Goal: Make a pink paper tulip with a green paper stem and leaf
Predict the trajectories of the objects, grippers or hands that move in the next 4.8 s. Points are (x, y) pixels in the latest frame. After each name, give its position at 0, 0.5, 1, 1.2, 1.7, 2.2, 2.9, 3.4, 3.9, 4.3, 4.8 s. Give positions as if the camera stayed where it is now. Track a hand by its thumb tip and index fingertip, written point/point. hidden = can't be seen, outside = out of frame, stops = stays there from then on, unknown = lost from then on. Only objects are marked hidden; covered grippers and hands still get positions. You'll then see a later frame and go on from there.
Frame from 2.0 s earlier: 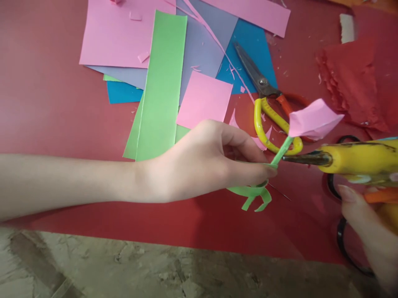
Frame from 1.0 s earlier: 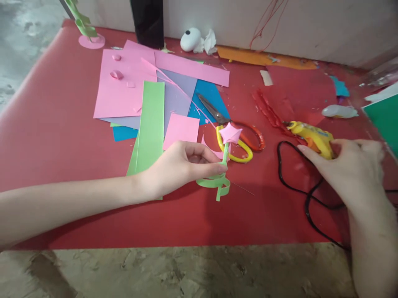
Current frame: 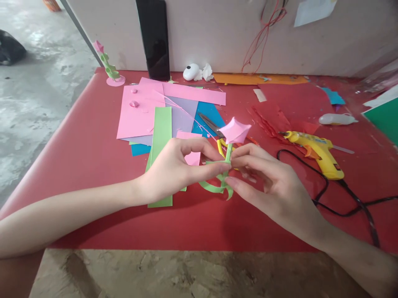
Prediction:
pink paper tulip with green stem and curled leaf: (228, 156) (235, 158) (233, 162) (233, 162) (232, 161) (230, 160) (229, 162) (228, 166) (230, 172) (229, 177) (233, 179)
left hand: (233, 170)/(220, 172) (239, 175)/(225, 169) (241, 176)/(224, 165) (241, 176)/(222, 162) (241, 175)/(220, 161) (239, 171)/(223, 159) (239, 172)/(224, 167) (231, 170)/(217, 168) (230, 177)/(225, 176) (228, 181)/(224, 179) (230, 178)/(226, 173)
right hand: (223, 176)/(222, 176) (224, 177)/(221, 183) (222, 180)/(223, 189) (221, 181)/(221, 189) (224, 183)/(223, 190) (224, 184)/(226, 193) (225, 188)/(224, 195) (223, 189)/(226, 196) (224, 184)/(228, 190) (229, 183)/(231, 193) (228, 184)/(238, 198)

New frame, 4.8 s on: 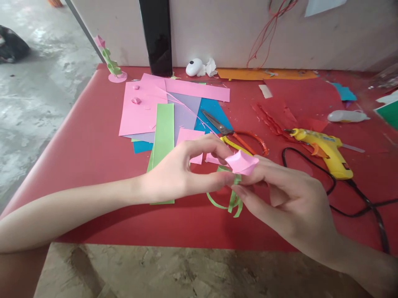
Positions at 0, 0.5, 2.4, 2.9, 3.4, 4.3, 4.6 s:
pink paper tulip with green stem and curled leaf: (237, 178) (235, 177) (256, 149) (273, 142) (290, 146) (268, 153) (256, 139)
right hand: (232, 183)/(242, 197) (229, 183)/(237, 194) (260, 150)/(252, 151) (277, 141)/(271, 139) (291, 141)/(289, 147) (262, 158)/(279, 173) (257, 144)/(258, 148)

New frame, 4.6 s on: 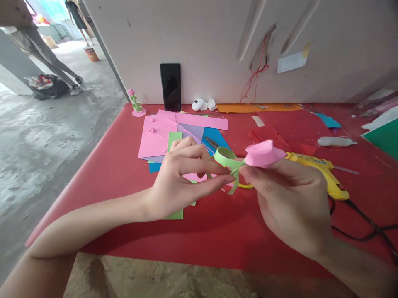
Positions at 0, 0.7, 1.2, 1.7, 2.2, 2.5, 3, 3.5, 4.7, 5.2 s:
pink paper tulip with green stem and curled leaf: (240, 166) (241, 168) (244, 175) (240, 168) (244, 163) (244, 162) (248, 164) (244, 166) (238, 169) (235, 167)
left hand: (234, 178)/(228, 179) (232, 178)/(228, 183) (240, 187)/(231, 190) (234, 180)/(227, 186) (228, 157)/(216, 169) (229, 160)/(211, 154) (231, 173)/(229, 165) (233, 178)/(233, 177) (236, 185)/(231, 186) (236, 182)/(230, 188)
right hand: (240, 169)/(239, 171) (237, 172)/(245, 168) (238, 176)/(250, 181) (231, 173)/(238, 178) (242, 163)/(254, 159) (250, 162)/(258, 157) (248, 160)/(259, 165) (240, 162)/(251, 166) (236, 163)/(247, 164) (231, 167)/(239, 161)

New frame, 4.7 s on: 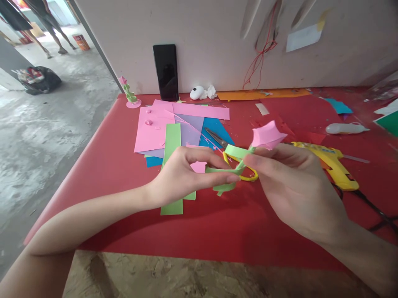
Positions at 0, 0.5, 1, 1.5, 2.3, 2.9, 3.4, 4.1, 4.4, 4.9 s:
pink paper tulip with green stem and curled leaf: (243, 161) (239, 159) (238, 156) (238, 155) (239, 152) (241, 152) (239, 153) stops
left hand: (240, 180)/(234, 181) (239, 176)/(233, 183) (239, 175)/(230, 181) (237, 177)/(232, 178) (237, 176)/(229, 173) (235, 167)/(226, 169) (235, 166)/(229, 169) (234, 167)/(227, 172) (233, 170)/(228, 172) (236, 176)/(221, 172)
right hand: (240, 155)/(253, 156) (235, 159)/(244, 153) (246, 146)/(240, 148) (233, 161)/(234, 160) (236, 156)/(239, 157) (236, 155)/(238, 155) (236, 157)/(237, 157) (249, 149)/(245, 151) (236, 161)/(234, 159) (235, 160)/(235, 162)

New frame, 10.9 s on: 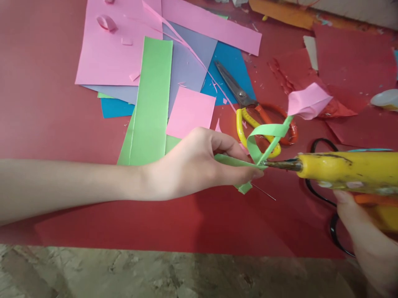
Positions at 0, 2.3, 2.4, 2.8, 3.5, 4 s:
pink paper tulip with green stem and curled leaf: (275, 142) (276, 143) (275, 141) (273, 131) hidden hidden
left hand: (261, 175)/(251, 186) (260, 172)/(250, 186) (263, 174)/(247, 183) (267, 167)/(243, 171) unknown

